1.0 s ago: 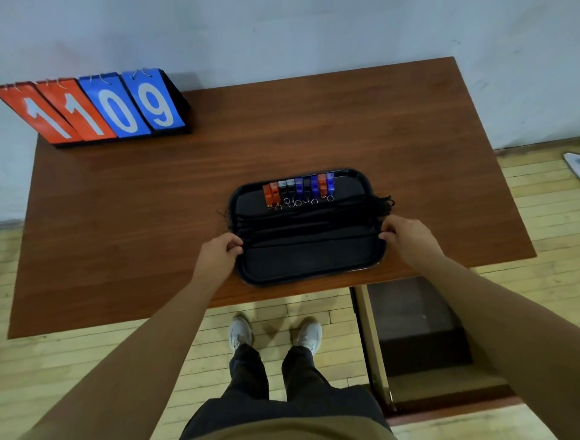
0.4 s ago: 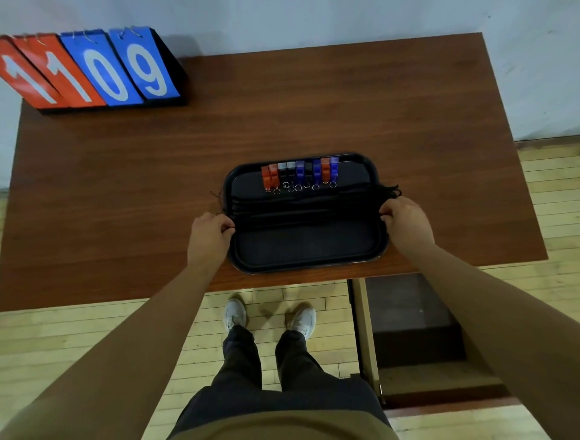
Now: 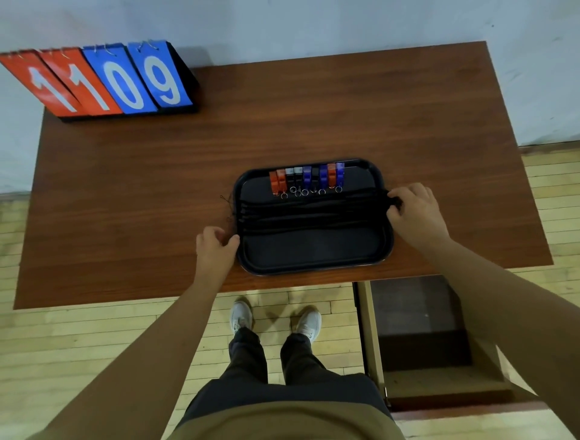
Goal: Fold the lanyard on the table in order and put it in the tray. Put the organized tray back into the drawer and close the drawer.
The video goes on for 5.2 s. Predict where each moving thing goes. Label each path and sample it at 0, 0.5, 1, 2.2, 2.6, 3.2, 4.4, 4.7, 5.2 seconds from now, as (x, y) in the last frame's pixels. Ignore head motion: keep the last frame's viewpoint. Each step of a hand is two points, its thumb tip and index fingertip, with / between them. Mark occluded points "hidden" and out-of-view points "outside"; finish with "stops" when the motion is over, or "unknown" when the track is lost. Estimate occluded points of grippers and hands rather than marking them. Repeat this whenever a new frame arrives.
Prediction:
black tray with whistles and lanyards: (314, 217) (313, 216) (282, 209) (280, 186) (314, 189) (364, 262) (550, 356) (532, 380) (480, 383)
left hand: (237, 235)/(226, 232) (246, 246)/(236, 251) (230, 226)/(226, 230) (220, 190)/(221, 187) (233, 179)/(235, 177) (273, 223)/(277, 221) (459, 332)/(457, 330) (449, 370)/(447, 364) (415, 381)/(412, 377)
right hand: (394, 207)/(392, 194) (364, 169)/(376, 165) (367, 228)/(362, 227) (341, 194)/(338, 189) (390, 193)/(384, 192) (460, 301)/(450, 292) outside outside (537, 381)/(531, 382)

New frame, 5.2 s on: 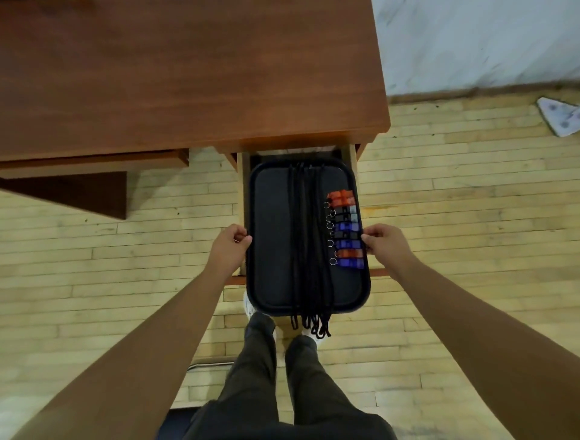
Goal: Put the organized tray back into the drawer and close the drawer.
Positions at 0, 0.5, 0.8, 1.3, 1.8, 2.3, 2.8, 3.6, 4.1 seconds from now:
black tray with whistles and lanyards: (306, 236) (303, 218) (301, 212) (303, 207) (299, 204) stops
wooden desk drawer: (301, 216) (301, 216) (301, 216) (301, 216) (301, 216) (301, 216) (301, 216) (300, 209) (298, 182)
left hand: (248, 237)/(249, 236) (249, 223)/(250, 220) (249, 212)/(250, 209) (253, 213)/(254, 201) (261, 209)/(252, 205) (264, 209)/(255, 206) (263, 231)/(264, 232) (245, 274)/(249, 273) (243, 227)/(249, 227)
right hand: (364, 236)/(358, 237) (356, 218)/(352, 217) (352, 207)/(349, 206) (352, 201)/(350, 200) (334, 197)/(331, 202) (332, 200)/(329, 204) (336, 224)/(335, 226) (344, 265)/(340, 269) (338, 222)/(335, 224)

